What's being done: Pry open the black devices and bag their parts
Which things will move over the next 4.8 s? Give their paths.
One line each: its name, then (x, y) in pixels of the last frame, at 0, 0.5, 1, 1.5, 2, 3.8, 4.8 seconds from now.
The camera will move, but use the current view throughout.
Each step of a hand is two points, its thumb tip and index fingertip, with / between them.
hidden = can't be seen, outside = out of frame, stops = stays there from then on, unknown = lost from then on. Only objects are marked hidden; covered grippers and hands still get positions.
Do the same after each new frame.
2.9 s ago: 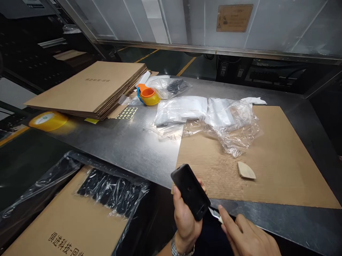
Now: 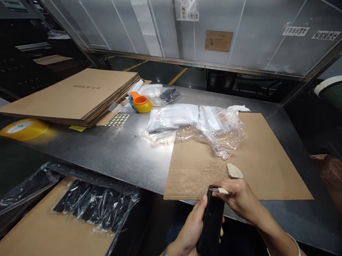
black plastic device shell: (212, 220) (203, 207) (208, 210) (208, 212) (207, 209) (213, 169) (213, 169)
metal utility knife: (223, 191) (231, 195) (226, 191) (232, 189) (248, 179) hidden (257, 171)
left hand: (206, 193)/(217, 205) (197, 187)/(213, 199) (202, 190)/(211, 194) (201, 188)/(215, 201) (201, 186)/(222, 207) (208, 153)/(207, 148) (221, 137)/(229, 125)
right hand: (216, 191)/(211, 192) (219, 195)/(217, 194) (214, 196)/(216, 191) (219, 189)/(216, 188) (238, 170)/(236, 173) (220, 129)/(220, 133) (232, 125)/(234, 130)

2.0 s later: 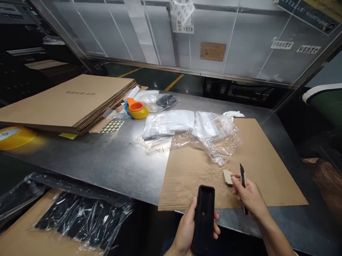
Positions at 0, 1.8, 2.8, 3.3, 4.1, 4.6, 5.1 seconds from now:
black plastic device shell: (204, 219) (210, 175) (210, 175) (210, 175) (210, 175) (210, 179) (203, 199)
metal utility knife: (244, 186) hidden (254, 179) stops
small clear plastic bag: hidden hidden (223, 133) (233, 137) (207, 159) (182, 163) (193, 168)
left hand: (197, 195)/(217, 217) (203, 160)/(202, 155) (217, 144)/(224, 131) (221, 149)/(228, 137) (202, 163)/(203, 152) (174, 171)/(178, 165) (186, 178)/(191, 175)
right hand: (233, 176)/(232, 179) (215, 135)/(216, 139) (227, 131)/(229, 136) (245, 128)/(242, 132) (213, 163)/(212, 164) (213, 184)/(216, 189) (210, 198)/(210, 203)

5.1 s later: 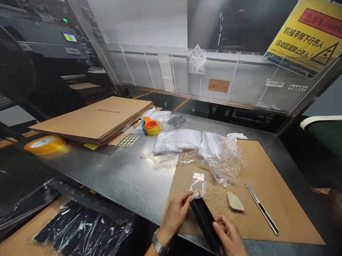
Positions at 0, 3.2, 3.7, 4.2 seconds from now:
black plastic device shell: hidden (266, 181) (240, 218) outside
beige wedge-shaped pad: (235, 202) (235, 202) (231, 201) (221, 254)
right hand: (214, 221)/(213, 228) (272, 189)/(275, 170) (231, 204)/(231, 194) outside/(205, 242)

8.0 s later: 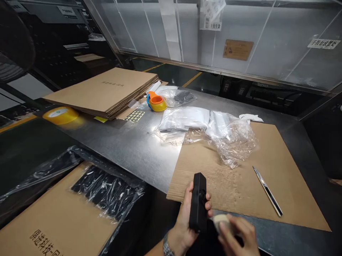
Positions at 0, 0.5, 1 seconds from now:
black plastic device shell: (198, 202) (206, 211) (217, 219)
beige wedge-shaped pad: (222, 222) (240, 181) (245, 178)
left hand: (197, 183)/(207, 188) (213, 215)/(212, 200) (222, 234)/(226, 209)
right hand: (230, 229)/(226, 219) (236, 186)/(235, 175) (230, 207)/(223, 200)

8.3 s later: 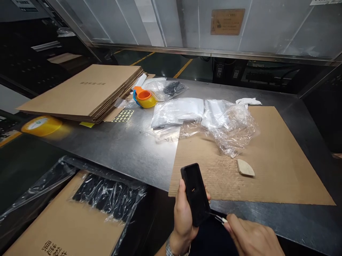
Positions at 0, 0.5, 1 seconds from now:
left hand: (184, 178)/(203, 181) (185, 186)/(202, 185) (184, 180)/(203, 183)

